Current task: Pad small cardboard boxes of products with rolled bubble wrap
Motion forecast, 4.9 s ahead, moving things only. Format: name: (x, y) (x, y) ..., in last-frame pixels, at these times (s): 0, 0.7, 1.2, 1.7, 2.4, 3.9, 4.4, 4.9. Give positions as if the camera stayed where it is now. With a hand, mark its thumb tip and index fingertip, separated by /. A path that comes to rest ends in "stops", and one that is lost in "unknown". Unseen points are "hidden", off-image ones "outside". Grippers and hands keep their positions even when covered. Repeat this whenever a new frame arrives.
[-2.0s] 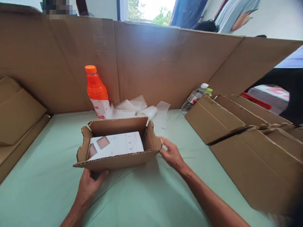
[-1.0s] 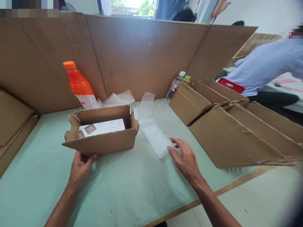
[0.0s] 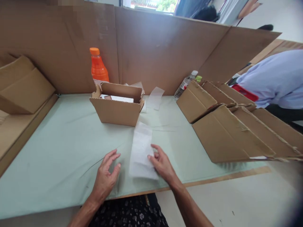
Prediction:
cardboard box with white carton: (118, 106) (126, 103) stops
narrow bubble wrap: (143, 151) (129, 160) (129, 160) (135, 154) (126, 158) (126, 157) (126, 147) (125, 143)
left hand: (118, 163)/(120, 156) (109, 114)/(108, 111) (119, 157)/(121, 152) (124, 155)/(124, 149) (117, 195)/(119, 197) (118, 174)/(126, 169) (116, 160)/(117, 148) (120, 166)/(121, 153)
right hand: (150, 154)/(150, 146) (141, 112)/(140, 108) (145, 140)/(145, 137) (147, 132)/(149, 127) (137, 132)/(135, 130) (147, 199)/(133, 190) (134, 152)/(132, 150) (132, 161)/(126, 159)

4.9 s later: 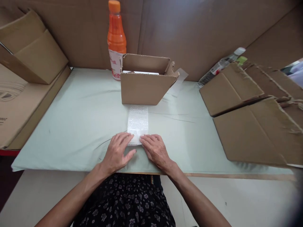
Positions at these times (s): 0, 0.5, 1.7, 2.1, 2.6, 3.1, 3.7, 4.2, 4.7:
cardboard box with white carton: (145, 81) (145, 81) (145, 81) (145, 81) (145, 81) (150, 77) (151, 77) (149, 83) (131, 107)
narrow bubble wrap: (138, 126) (135, 130) (128, 144) (135, 149) (156, 128) (171, 71) (166, 79) (169, 79) (169, 79)
left hand: (132, 146)/(135, 135) (127, 142)/(130, 133) (128, 146)/(123, 132) (133, 153)/(130, 137) (136, 122)/(139, 104) (137, 76)/(144, 65) (138, 76)/(145, 63) (129, 86)/(126, 80) (113, 125)/(107, 118)
right hand: (144, 144)/(137, 141) (144, 149)/(138, 144) (134, 149)/(133, 142) (137, 146)/(136, 142) (162, 124)/(164, 122) (175, 67)/(174, 67) (168, 80)/(171, 82) (170, 92)/(171, 87) (153, 111)/(154, 111)

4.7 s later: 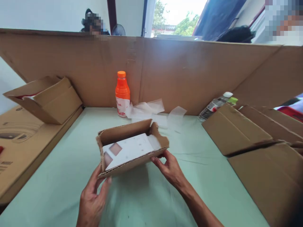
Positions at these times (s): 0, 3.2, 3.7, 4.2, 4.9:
cardboard box with white carton: (132, 150) (43, 131) stops
cardboard box with purple-white packs: (270, 180) (270, 180) outside (221, 174) (150, 152)
right hand: (155, 157)/(156, 154) (145, 168)/(141, 159) (260, 152)/(264, 145) unknown

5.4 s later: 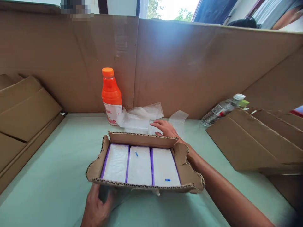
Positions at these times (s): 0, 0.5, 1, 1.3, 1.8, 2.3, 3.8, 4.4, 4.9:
cardboard box with purple-white packs: (142, 166) (140, 164) (134, 165) (139, 153) (142, 153) stops
wide bubble wrap sheet: (141, 124) (183, 146) (198, 199) (179, 195) (189, 201) outside outside outside outside
left hand: (112, 186)/(107, 179) (113, 185)/(108, 176) (107, 189)/(99, 169) (115, 170)/(110, 158) outside/(104, 202) (93, 197)/(90, 173) outside outside outside
right hand: (157, 133)/(150, 128) (201, 150)/(193, 146) (213, 222)/(203, 189) (169, 170)/(166, 153) outside/(192, 225) (174, 206)/(171, 186) outside outside/(170, 217) outside

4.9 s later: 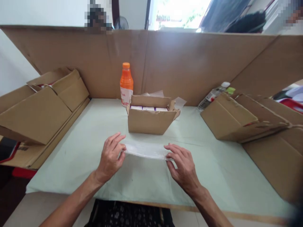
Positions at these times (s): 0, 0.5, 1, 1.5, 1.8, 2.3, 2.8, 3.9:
wide bubble wrap sheet: (146, 151) (145, 151) (147, 153) (148, 190) (142, 168) (144, 164) (146, 160) (146, 157)
left hand: (119, 153)/(125, 154) (131, 156)/(135, 155) (131, 150)/(135, 139) (120, 163)/(118, 165) (124, 150)/(125, 144) (129, 170)/(135, 164) (126, 163)/(127, 153) (136, 156)/(137, 156)
right hand: (168, 160)/(163, 160) (151, 164)/(145, 160) (164, 150)/(160, 150) (180, 164)/(177, 163) (161, 148)/(161, 142) (174, 188)/(159, 182) (169, 164)/(165, 162) (156, 160)/(153, 158)

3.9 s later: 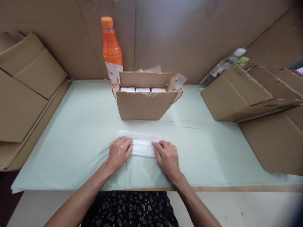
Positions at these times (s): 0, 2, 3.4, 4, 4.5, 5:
cardboard box with purple-white packs: (145, 97) (145, 97) (57, 83) (47, 72) (84, 55) (84, 55)
wide bubble wrap sheet: (141, 146) (149, 85) (59, 83) (59, 83) hidden hidden
left hand: (130, 144)/(132, 143) (139, 82)/(137, 82) (76, 110)/(61, 105) (70, 101)/(65, 99) (106, 136)/(104, 129) (118, 145)/(116, 137)
right hand: (152, 146)/(149, 143) (161, 81)/(161, 86) (90, 96)/(91, 88) (83, 105)/(79, 97) (153, 124)/(150, 120) (240, 100)/(240, 105)

